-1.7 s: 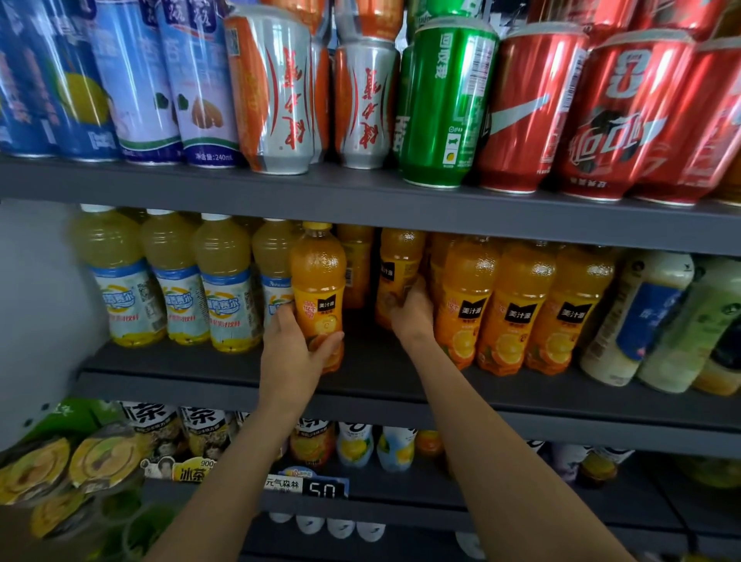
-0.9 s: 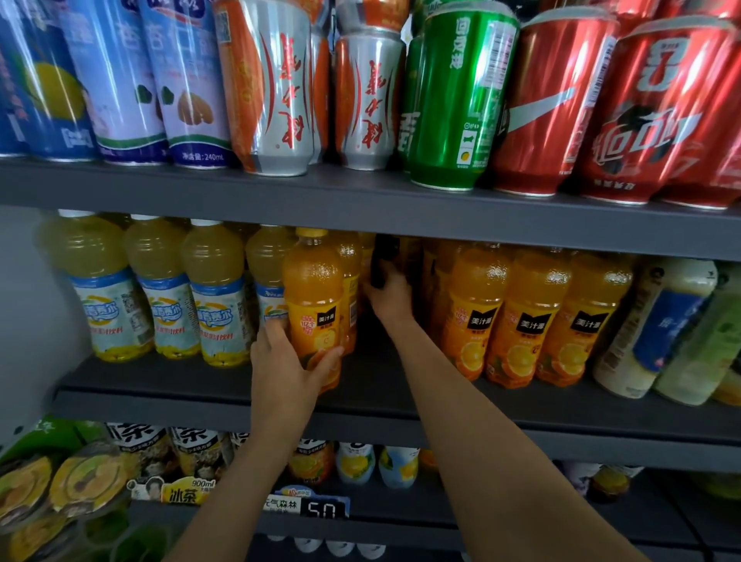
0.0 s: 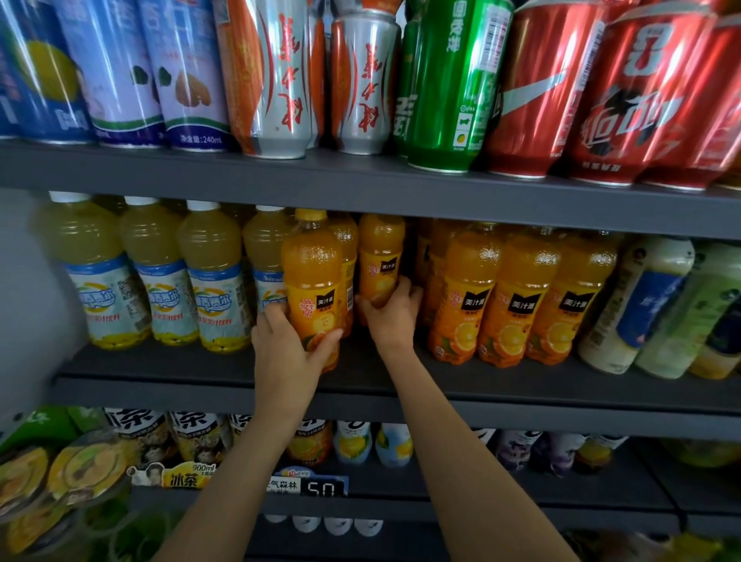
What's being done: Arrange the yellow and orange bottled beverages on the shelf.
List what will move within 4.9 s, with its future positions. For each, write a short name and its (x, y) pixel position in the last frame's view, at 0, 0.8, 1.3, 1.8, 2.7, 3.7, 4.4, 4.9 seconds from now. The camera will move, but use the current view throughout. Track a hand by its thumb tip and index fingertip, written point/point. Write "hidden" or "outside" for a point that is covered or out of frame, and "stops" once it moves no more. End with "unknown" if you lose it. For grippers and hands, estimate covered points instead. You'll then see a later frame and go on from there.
orange juice bottle with yellow cap: (313, 290) (314, 286) (313, 286) (315, 286) (313, 286) (380, 286) (398, 292) (399, 289)
orange juice bottle with yellow cap: (380, 264) (379, 255) (378, 254) (384, 255) (401, 252) hidden hidden hidden
left hand: (338, 327)/(288, 306) (338, 327)/(289, 307) (338, 327)/(289, 307) (337, 327)/(288, 307) (338, 327)/(287, 304) (396, 320)/(362, 292) (412, 337)/(380, 295) (420, 332)/(369, 310)
right hand: (360, 298)/(396, 274) (368, 294)/(406, 265) (359, 287)/(392, 263) (369, 294)/(400, 269) (351, 302)/(362, 278) (467, 327)/(492, 296) (447, 336)/(489, 303) (446, 327)/(483, 305)

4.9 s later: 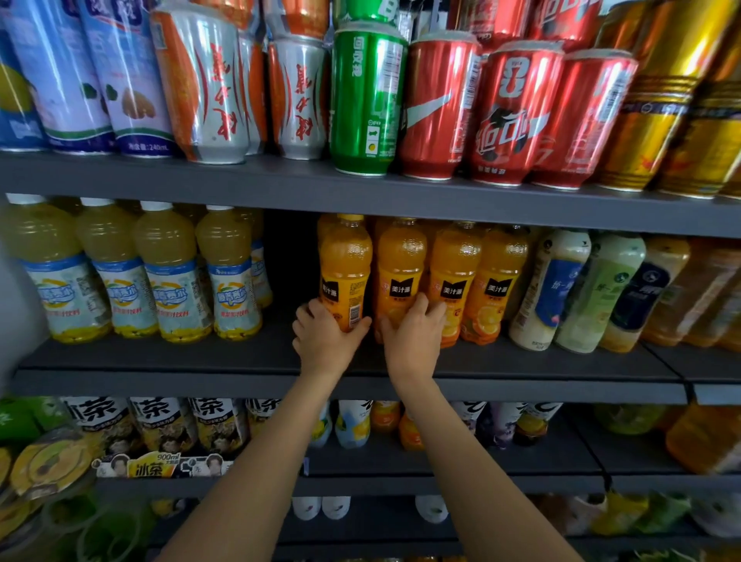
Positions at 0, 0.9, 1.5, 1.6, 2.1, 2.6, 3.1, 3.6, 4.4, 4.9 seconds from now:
left hand: (364, 319)/(319, 301) (368, 322)/(316, 296) (336, 291)/(346, 277) (338, 291)/(342, 275) (348, 328)/(323, 286) (345, 330)/(321, 296) (343, 327)/(324, 293) (366, 332)/(357, 303) (399, 316)/(371, 292) (449, 318)/(418, 285)
right hand: (386, 313)/(420, 293) (377, 318)/(414, 290) (340, 304)/(370, 273) (340, 303)/(369, 273) (348, 312)/(370, 278) (378, 326)/(406, 300) (383, 326)/(401, 304) (440, 305)/(471, 282) (429, 319)/(459, 298) (471, 316)/(501, 297)

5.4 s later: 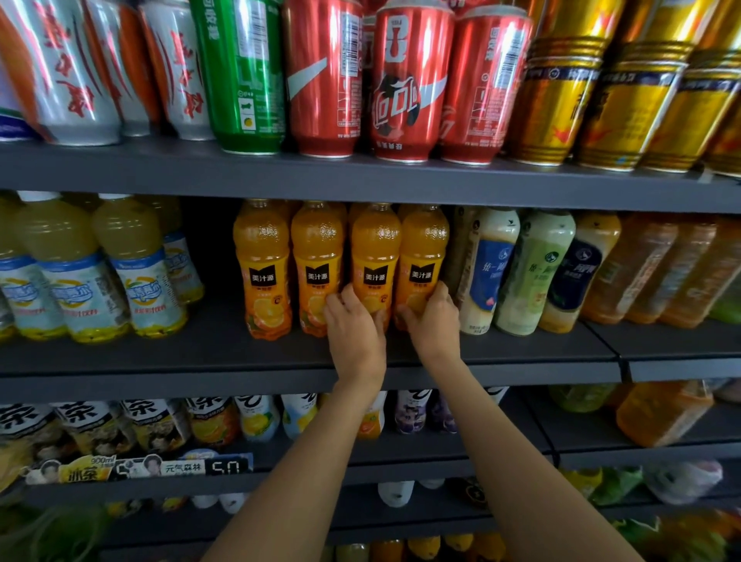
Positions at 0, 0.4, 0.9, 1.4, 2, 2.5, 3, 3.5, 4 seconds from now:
orange juice bottle with yellow cap: (263, 270) (263, 270) (263, 270) (263, 269) (273, 267) (280, 267) (280, 265) (286, 267) (273, 263)
left hand: (378, 307)/(347, 283) (380, 308)/(348, 286) (381, 307)/(346, 286) (282, 311)/(234, 289) (286, 315)/(250, 289) (284, 315)/(248, 290) (275, 310)/(240, 289) (240, 298)/(234, 270) (249, 302)/(242, 279)
right hand: (402, 304)/(430, 284) (400, 305)/(428, 282) (403, 305)/(427, 282) (356, 311)/(391, 283) (304, 323)/(339, 291) (319, 322)/(344, 306) (321, 318)/(349, 306) (262, 317)/(291, 297) (257, 317)/(278, 307)

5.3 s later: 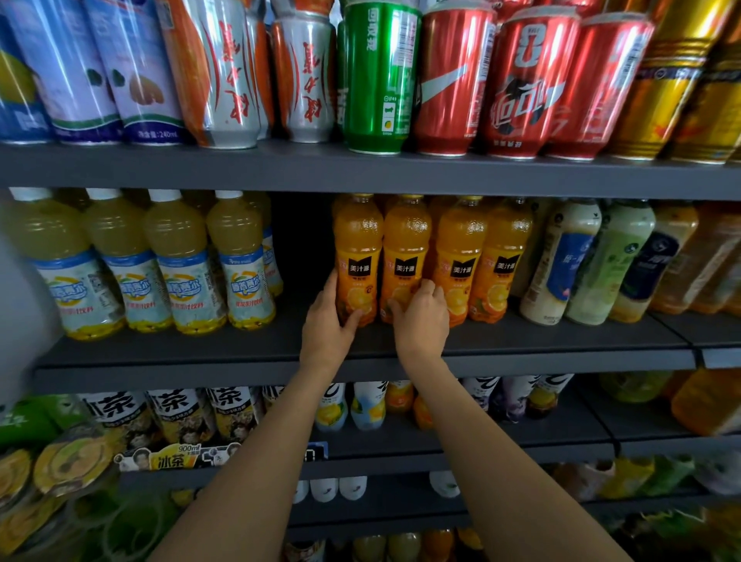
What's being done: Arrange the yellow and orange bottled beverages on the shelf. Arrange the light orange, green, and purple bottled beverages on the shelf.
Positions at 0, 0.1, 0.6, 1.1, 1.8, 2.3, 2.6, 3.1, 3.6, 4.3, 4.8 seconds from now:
orange juice bottle with yellow cap: (358, 260) (357, 259) (356, 259) (345, 256) (324, 262) (324, 262) (324, 262) hidden hidden hidden hidden
light orange tea bottle: hidden hidden hidden hidden hidden outside outside outside outside outside (721, 270)
light orange tea bottle: (695, 260) (695, 260) (695, 260) (695, 260) (695, 260) (695, 260) (695, 260) outside outside stops
left hand: (363, 309)/(336, 263) (362, 309)/(331, 265) (359, 312)/(334, 269) (371, 328)/(369, 287) (437, 340)/(429, 299) (568, 327)/(572, 297) (738, 311)/outside (726, 284)/(685, 262) outside outside outside/(718, 272)
right hand: (394, 297)/(418, 286) (398, 294)/(424, 281) (440, 295)/(472, 284) (487, 298)/(526, 281) (464, 303)/(512, 273) (641, 312)/(653, 281) outside outside outside outside outside

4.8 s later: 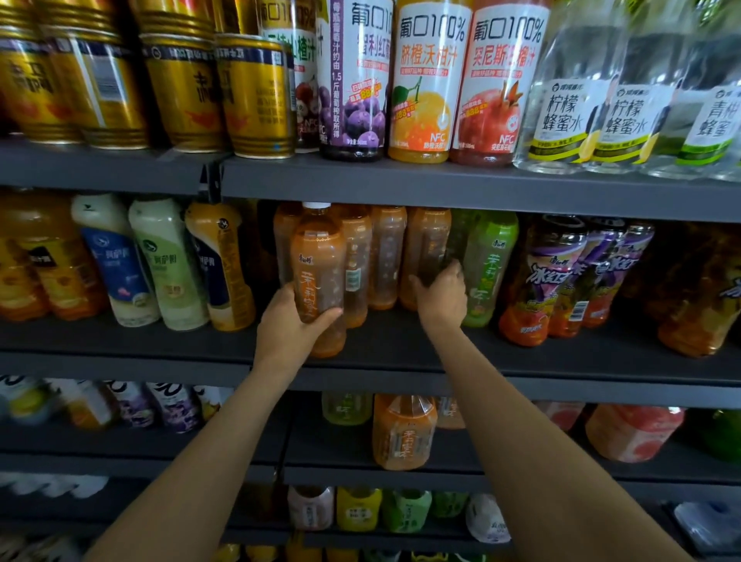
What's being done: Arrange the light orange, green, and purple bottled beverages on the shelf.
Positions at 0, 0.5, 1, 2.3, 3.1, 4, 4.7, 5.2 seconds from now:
light orange tea bottle: (318, 279) (314, 278) (316, 277) (317, 275) (315, 276) (316, 276) (363, 274) (380, 269)
light orange tea bottle: (354, 267) (354, 267) (354, 267) (354, 267) (357, 264) (405, 273) (428, 274) (428, 270)
light orange tea bottle: (425, 257) (417, 259) (411, 260) (404, 255) (415, 253) (415, 253) hidden hidden
left hand: (338, 305)/(308, 281) (334, 304)/(306, 281) (334, 304)/(307, 279) (334, 304)/(306, 279) (333, 305)/(308, 276) (333, 305)/(306, 279) (378, 296)/(350, 270) (387, 311)/(357, 295)
right hand: (414, 277)/(453, 261) (409, 277)/(444, 265) (403, 277)/(443, 268) (373, 275)/(391, 266) (340, 283)/(362, 261) (398, 289)/(417, 264) (411, 299)/(440, 270) (410, 301)/(443, 293)

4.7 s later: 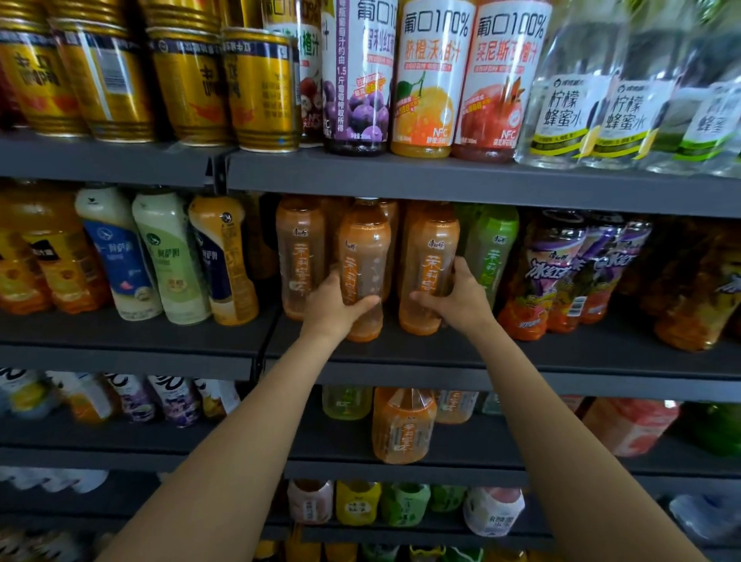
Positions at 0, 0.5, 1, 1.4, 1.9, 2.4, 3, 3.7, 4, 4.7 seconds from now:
light orange tea bottle: (364, 269) (380, 264) (377, 261) (376, 264) stops
light orange tea bottle: (301, 257) (301, 257) (301, 257) (291, 253) (260, 261) (256, 258) (256, 257) (293, 258) (295, 261) (310, 261)
left hand: (378, 291)/(350, 265) (386, 305)/(357, 290) (390, 306)/(353, 293) (325, 291)/(273, 267) (298, 295)/(258, 281) (298, 297)/(261, 278) (297, 296)/(260, 278) (331, 302)/(287, 281) (327, 307)/(298, 286) (337, 306)/(308, 282)
right hand: (411, 294)/(439, 265) (409, 296)/(442, 288) (404, 299)/(435, 290) (345, 297)/(360, 279) (325, 279)/(347, 247) (318, 271)/(347, 257) (316, 274)/(351, 259) (364, 298)/(399, 281) (358, 296)/(393, 285) (384, 276)/(421, 263)

